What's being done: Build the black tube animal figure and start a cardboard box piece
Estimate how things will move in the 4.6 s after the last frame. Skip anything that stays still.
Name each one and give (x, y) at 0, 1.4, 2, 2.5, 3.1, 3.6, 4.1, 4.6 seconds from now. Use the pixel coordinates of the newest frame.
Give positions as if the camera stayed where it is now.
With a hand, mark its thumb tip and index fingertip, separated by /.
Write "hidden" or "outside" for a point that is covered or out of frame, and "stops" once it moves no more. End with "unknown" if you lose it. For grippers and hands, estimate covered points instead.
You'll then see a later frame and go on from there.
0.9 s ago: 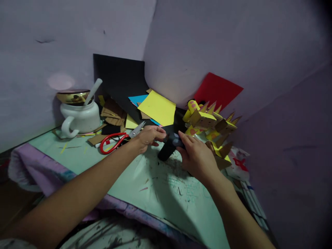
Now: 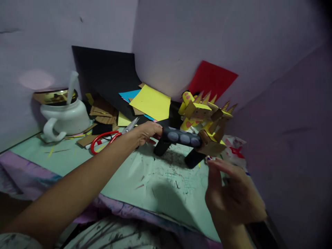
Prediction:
left hand: (165, 136)/(164, 134) (167, 138)/(168, 133) (168, 136)/(167, 132) (158, 132)/(159, 125) (169, 151)/(173, 136) (171, 150)/(176, 140) stops
right hand: (209, 166)/(210, 160) (190, 159)/(193, 153) (193, 165)/(196, 151) (193, 163)/(196, 151) stops

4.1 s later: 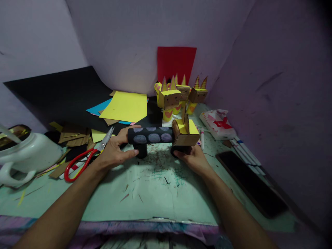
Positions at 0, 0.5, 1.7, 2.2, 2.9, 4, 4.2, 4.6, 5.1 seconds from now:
left hand: (140, 151)/(145, 136) (140, 152)/(146, 136) (139, 151)/(144, 134) (137, 151)/(144, 135) (134, 151)/(144, 134) (134, 151)/(144, 137) (134, 152)/(144, 137) (130, 153)/(142, 131) (126, 154)/(143, 135)

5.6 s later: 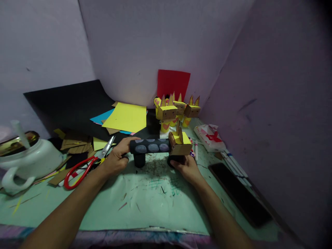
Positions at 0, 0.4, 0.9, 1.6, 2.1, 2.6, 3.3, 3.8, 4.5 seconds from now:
black spotted tube animal figure with cardboard head: (157, 147) (157, 147) (157, 146) (157, 146) (172, 127) (175, 126) (158, 145) (159, 143) (157, 142)
left hand: (124, 159)/(144, 144) (124, 159)/(145, 144) (126, 161)/(144, 148) (126, 161)/(143, 146) (131, 151)/(140, 141) (128, 146)/(139, 144) (142, 158)/(141, 141) (143, 161)/(142, 145) (142, 163)/(145, 148)
right hand: (171, 162)/(172, 155) (171, 162)/(172, 154) (171, 162)/(172, 155) (171, 162)/(172, 155) (180, 151)/(178, 148) (182, 151)/(177, 148) (168, 165)/(173, 152) (159, 163)/(156, 134) (152, 148)/(151, 139)

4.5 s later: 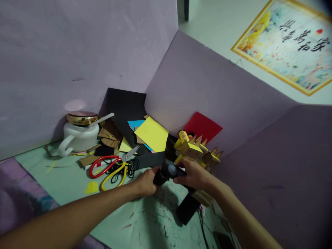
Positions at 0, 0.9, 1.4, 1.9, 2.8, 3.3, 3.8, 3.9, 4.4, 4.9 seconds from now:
black spotted tube animal figure with cardboard head: (182, 176) (172, 178) (171, 177) (172, 177) (180, 186) (178, 184) (178, 182) (178, 180) (177, 182) (183, 181)
left hand: (159, 188)/(166, 173) (161, 191)/(163, 178) (144, 172)/(158, 166) (149, 175)/(166, 182) (156, 179)/(169, 181) (159, 186)/(164, 184) (160, 184)/(166, 180) (159, 185)/(164, 180) (158, 187)/(162, 177) (163, 191)/(168, 176)
right hand: (177, 179)/(177, 168) (171, 186)/(170, 174) (171, 186)/(171, 175) (171, 188)/(171, 176) (184, 213)/(185, 200) (181, 207)/(181, 203) (181, 205)/(183, 202) (181, 206)/(182, 202) (180, 206)/(182, 201) (185, 203)/(187, 199)

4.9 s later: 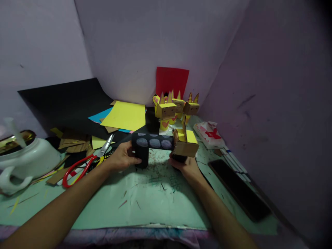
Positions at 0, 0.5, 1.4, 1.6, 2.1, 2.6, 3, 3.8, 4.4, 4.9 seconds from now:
right hand: (169, 160)/(172, 155) (170, 162)/(171, 157) (171, 165)/(171, 153) (172, 166)/(173, 145) (171, 165)/(171, 149) (172, 165)/(173, 149) (172, 165)/(173, 152) stops

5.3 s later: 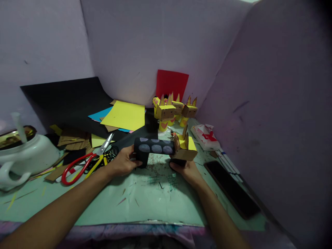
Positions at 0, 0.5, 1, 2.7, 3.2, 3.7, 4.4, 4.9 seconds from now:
black spotted tube animal figure with cardboard head: (162, 148) (162, 148) (161, 140) (160, 144) stops
floral patterned hot glue gun: (174, 134) (174, 134) hidden hidden (209, 128) (180, 174) (172, 166) hidden
left hand: (143, 163)/(147, 151) (142, 163)/(147, 146) (144, 158)/(145, 140) (146, 160)/(146, 144) (145, 161)/(146, 144) (144, 164)/(147, 145) stops
right hand: (171, 163)/(171, 153) (171, 164)/(171, 154) (174, 157)/(174, 153) unknown

